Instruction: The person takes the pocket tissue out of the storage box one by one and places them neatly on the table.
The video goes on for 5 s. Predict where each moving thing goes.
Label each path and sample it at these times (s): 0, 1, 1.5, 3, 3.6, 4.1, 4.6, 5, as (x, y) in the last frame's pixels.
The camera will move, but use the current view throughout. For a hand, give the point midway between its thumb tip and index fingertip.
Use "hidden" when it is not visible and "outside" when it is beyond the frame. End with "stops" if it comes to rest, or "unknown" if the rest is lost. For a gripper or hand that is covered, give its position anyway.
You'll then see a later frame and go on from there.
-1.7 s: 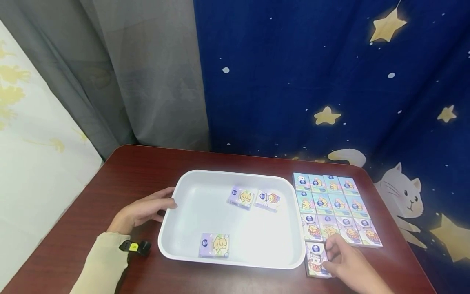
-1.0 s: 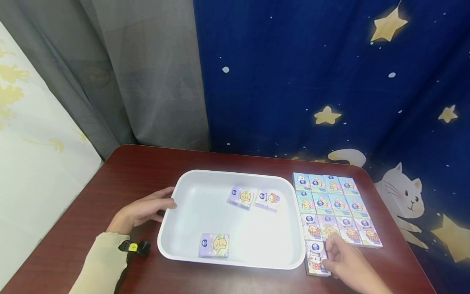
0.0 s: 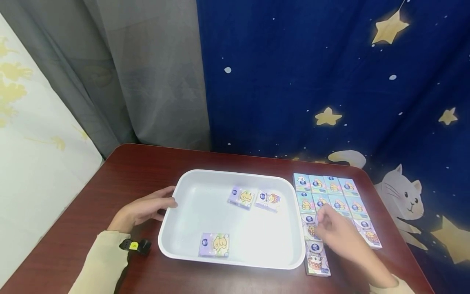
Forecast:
purple tissue pack with yellow cartoon: (214, 244) (214, 244) (214, 244) (213, 244) (227, 234) (245, 230) (268, 231) (288, 236)
right hand: (313, 227) (249, 206) (230, 213) (209, 242) (223, 230) (242, 225) (267, 225) (288, 230)

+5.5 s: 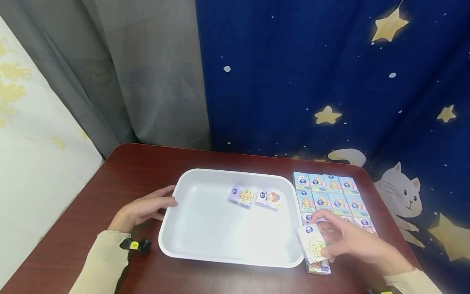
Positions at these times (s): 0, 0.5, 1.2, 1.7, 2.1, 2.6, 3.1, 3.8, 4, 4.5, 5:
purple tissue pack with yellow cartoon: (313, 243) (337, 253) (343, 263) (341, 262) (338, 258) stops
right hand: (312, 239) (336, 248) (343, 261) (341, 261) (341, 259) (341, 260) (334, 240) (295, 208) (283, 202) (263, 194) (245, 192)

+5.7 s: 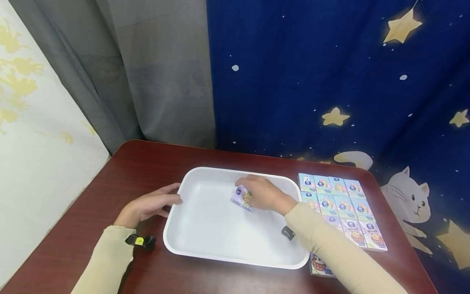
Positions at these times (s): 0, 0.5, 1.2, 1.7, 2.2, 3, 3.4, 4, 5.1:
purple tissue pack with yellow cartoon: (245, 197) (243, 201) (251, 213) (256, 212) (266, 215) (294, 223) (310, 230) (340, 242) (369, 267)
right hand: (238, 193) (237, 200) (245, 210) (250, 208) (260, 211) (291, 217) (308, 224) (338, 235) (367, 262)

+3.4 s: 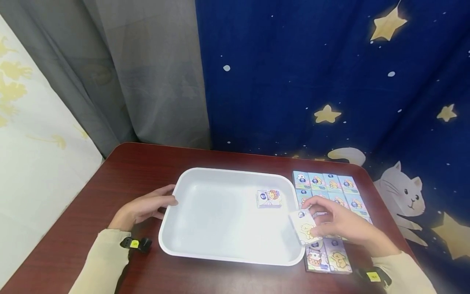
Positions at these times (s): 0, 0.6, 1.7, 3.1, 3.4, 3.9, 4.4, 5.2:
purple tissue pack with yellow cartoon: (305, 226) (335, 237) (363, 261) (358, 256) stops
right hand: (303, 220) (333, 231) (362, 257) (359, 252) (349, 238) (319, 213) (287, 192) (256, 194)

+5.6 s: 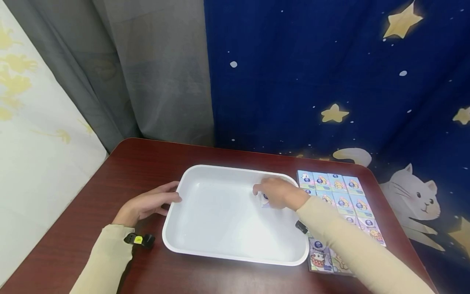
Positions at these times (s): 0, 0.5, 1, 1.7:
purple tissue pack with basket cartoon: (270, 198) (267, 201) (263, 205) (277, 209)
right hand: (259, 199) (259, 204) (258, 203) (273, 206)

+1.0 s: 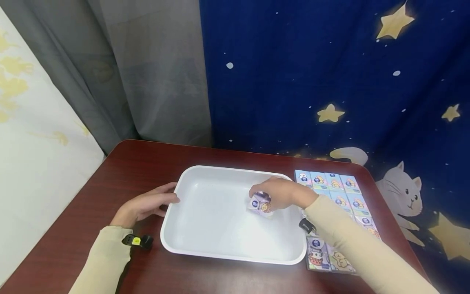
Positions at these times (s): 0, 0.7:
purple tissue pack with basket cartoon: (261, 205) (275, 208)
right hand: (256, 203) (271, 206)

